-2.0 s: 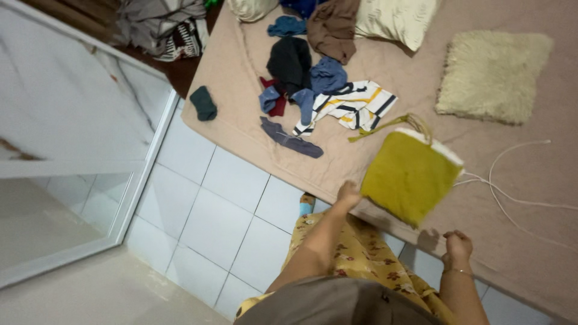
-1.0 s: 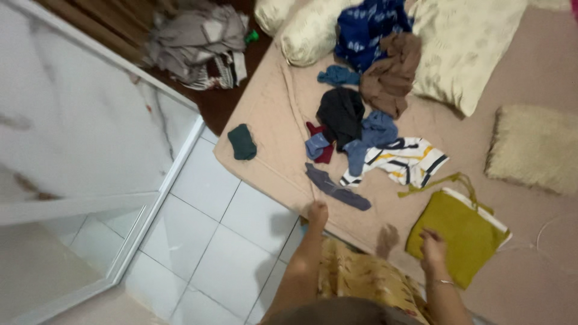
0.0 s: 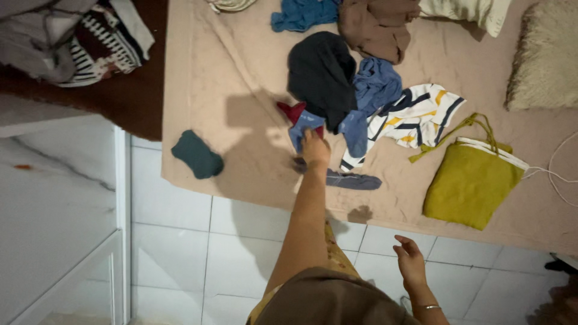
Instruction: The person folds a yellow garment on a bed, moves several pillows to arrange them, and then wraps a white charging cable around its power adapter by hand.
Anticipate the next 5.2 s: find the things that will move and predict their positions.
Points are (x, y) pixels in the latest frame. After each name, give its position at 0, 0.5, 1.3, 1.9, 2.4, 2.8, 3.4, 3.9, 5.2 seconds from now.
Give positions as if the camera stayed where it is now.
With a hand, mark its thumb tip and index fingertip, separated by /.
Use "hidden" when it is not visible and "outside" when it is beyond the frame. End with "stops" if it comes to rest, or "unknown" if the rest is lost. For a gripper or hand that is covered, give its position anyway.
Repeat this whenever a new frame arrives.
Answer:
yellow garment: (471, 183) (471, 183) (471, 183) (471, 183) (471, 183) (471, 183) (471, 183) (467, 186) (363, 214)
blue sock with black cuff: (305, 128) (332, 132) (544, 271) (528, 272) (507, 269) (561, 276) (389, 238) (374, 250) (225, 259)
blue sock with black cuff: (355, 132) (360, 132) (555, 274) outside outside outside hidden hidden hidden
left hand: (326, 142)/(314, 131) (343, 144)/(340, 138) (563, 319)/(551, 317) outside outside outside (411, 269)/(398, 254) (388, 262)/(380, 252) outside/(201, 310)
right hand: (396, 247)/(396, 237) (409, 249)/(409, 239) (577, 272)/outside outside outside outside (497, 252)/(485, 243) (478, 211)/(461, 210) (382, 280)/(367, 261)

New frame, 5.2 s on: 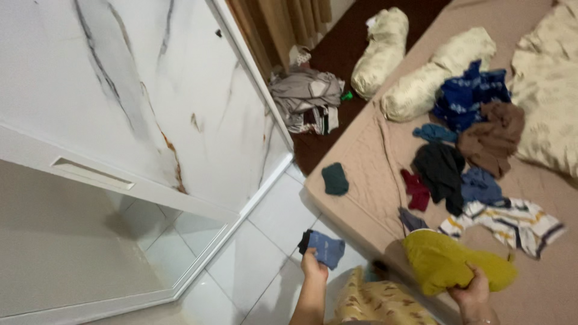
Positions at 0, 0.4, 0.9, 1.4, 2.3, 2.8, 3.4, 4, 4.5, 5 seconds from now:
yellow garment: (453, 262) (410, 199) (332, 114) (312, 134) stops
blue sock with black cuff: (322, 248) (304, 234) (295, 208) (307, 177) (318, 141) stops
dark green socks: (335, 179) (335, 179) (335, 179) (335, 179) (335, 179) (324, 191) (345, 183) (310, 121) (303, 121) (303, 121)
gray-purple socks: (413, 221) (413, 221) (413, 221) (413, 221) (413, 221) (428, 251) (363, 187) (327, 123) (324, 118) (324, 118)
left hand: (314, 244)/(315, 239) (292, 219)/(292, 215) (277, 184)/(281, 179) (292, 139)/(296, 139) (328, 183)/(327, 183) (329, 201)/(329, 201) (361, 179)/(361, 173) (306, 109)/(300, 104) (317, 119)/(319, 119) (342, 134)/(346, 134)
right hand: (469, 258)/(457, 252) (402, 179)/(393, 180) (333, 113)/(336, 116) (387, 177)/(384, 185) (381, 247)/(390, 245) (400, 245)/(405, 244) (372, 178)/(361, 182) (362, 155)/(361, 155) (365, 167)/(364, 166) (389, 203)/(391, 201)

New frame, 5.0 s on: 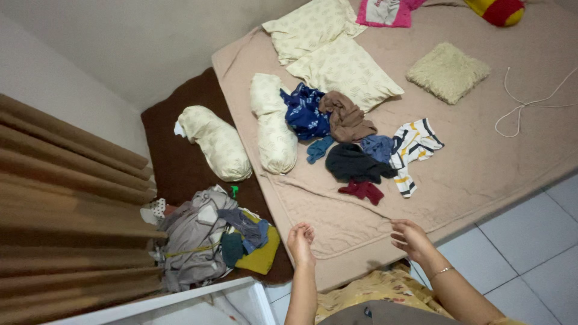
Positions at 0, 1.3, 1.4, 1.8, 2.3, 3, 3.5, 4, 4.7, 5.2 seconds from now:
black garment: (356, 163) (353, 169) (352, 173) (353, 187) (342, 190) (259, 239) stops
dark red cloth: (362, 191) (362, 191) (362, 191) (362, 191) (362, 191) (359, 191) (377, 184) (378, 189) (248, 240) (219, 254)
plain blue garment: (377, 147) (377, 147) (377, 147) (377, 147) (377, 147) (377, 147) (377, 147) (379, 154) (234, 213) (215, 233)
white striped garment: (414, 145) (414, 145) (414, 145) (414, 145) (414, 145) (414, 145) (414, 145) (414, 154) (259, 207) (242, 230)
left hand: (302, 228)/(303, 224) (347, 188)/(348, 186) (345, 189)/(346, 187) (338, 179)/(339, 179) (329, 196)/(328, 196) (310, 223)/(314, 223) (334, 198)/(340, 199) (329, 200)/(332, 200) (307, 230)/(310, 226) (317, 223)/(321, 218)
right hand: (396, 226)/(393, 222) (378, 175)/(378, 172) (374, 175)/(375, 170) (350, 197)/(350, 201) (336, 171)/(336, 158) (358, 198)/(368, 182) (385, 170)/(388, 161) (383, 177)/(387, 173) (259, 201)/(253, 191) (347, 198)/(346, 200)

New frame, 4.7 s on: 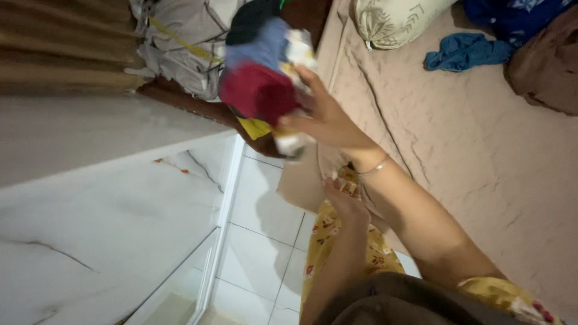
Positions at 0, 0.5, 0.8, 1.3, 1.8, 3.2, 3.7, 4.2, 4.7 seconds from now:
dark red cloth: (257, 92) (215, 77) stops
plain blue garment: (259, 47) (224, 44) (224, 44) (224, 44) (224, 44) (224, 44) (224, 44) (224, 44) hidden
white striped garment: (298, 68) (259, 72) stops
brown garment: (546, 68) (546, 68) (546, 68) (546, 68) outside outside outside hidden hidden
blue patterned garment: (515, 18) (515, 18) (515, 18) (515, 18) outside (560, 78) outside hidden hidden
left hand: (326, 179)/(335, 173) (348, 171)/(357, 168) (374, 170)/(379, 169) (521, 93)/(524, 83) (522, 1)/outside outside/(571, 159) outside outside unknown
right hand: (289, 118)/(295, 78) (415, 192)/(411, 189) (541, 231)/(530, 221) outside (571, 70)/(568, 63) outside outside unknown

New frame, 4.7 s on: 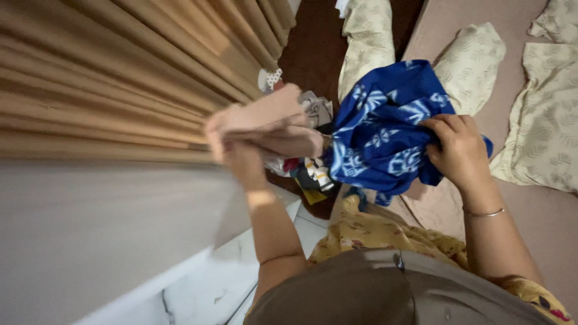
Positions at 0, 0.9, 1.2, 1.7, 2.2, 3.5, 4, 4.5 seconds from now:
brown garment: (266, 125) (308, 161) (308, 161) hidden hidden hidden hidden hidden
blue patterned garment: (393, 131) (407, 142) (341, 154) (294, 149) stops
left hand: (228, 120)/(230, 112) (364, 170)/(346, 133) (334, 158)/(337, 139) (324, 133)/(311, 123) (334, 143)/(327, 132) (410, 103)/(407, 106) (421, 66)/(421, 66) (357, 69)/(357, 67)
right hand: (434, 144)/(423, 123) (414, 157)/(407, 146) (368, 164)/(358, 154) (439, 188)/(430, 180) (443, 174)/(438, 172) (572, 61)/(561, 62) (531, 25)/(520, 28) (444, 52)/(439, 57)

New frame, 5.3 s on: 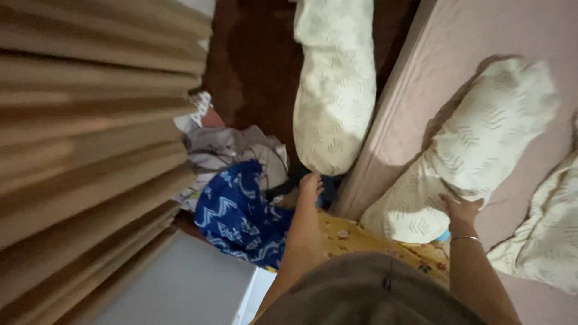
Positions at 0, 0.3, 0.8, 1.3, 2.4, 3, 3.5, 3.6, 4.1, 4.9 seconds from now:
cream bolster with white end: (335, 83) (336, 113) (286, 80) (114, 169) stops
cream bolster pillow: (465, 153) (458, 170) (461, 146) (308, 66) outside stops
cream leaf-print pillow: (546, 230) (546, 230) (546, 230) (546, 230) (546, 230) (546, 230) (546, 230) (546, 230) outside outside
left hand: (319, 166)/(320, 167) (320, 155)/(317, 162) (249, 126)/(251, 130) (188, 186)/(195, 187) (192, 186)/(201, 177) (286, 123)/(296, 117) (448, 125)/(463, 117) (467, 141)/(481, 128) (439, 190)/(441, 178) (577, 182)/(557, 180)
right hand: (440, 188)/(476, 185) (451, 186)/(494, 190) (463, 184)/(467, 186) (383, 116)/(387, 105) (482, 150)/(466, 141) outside/(566, 149) outside outside outside outside

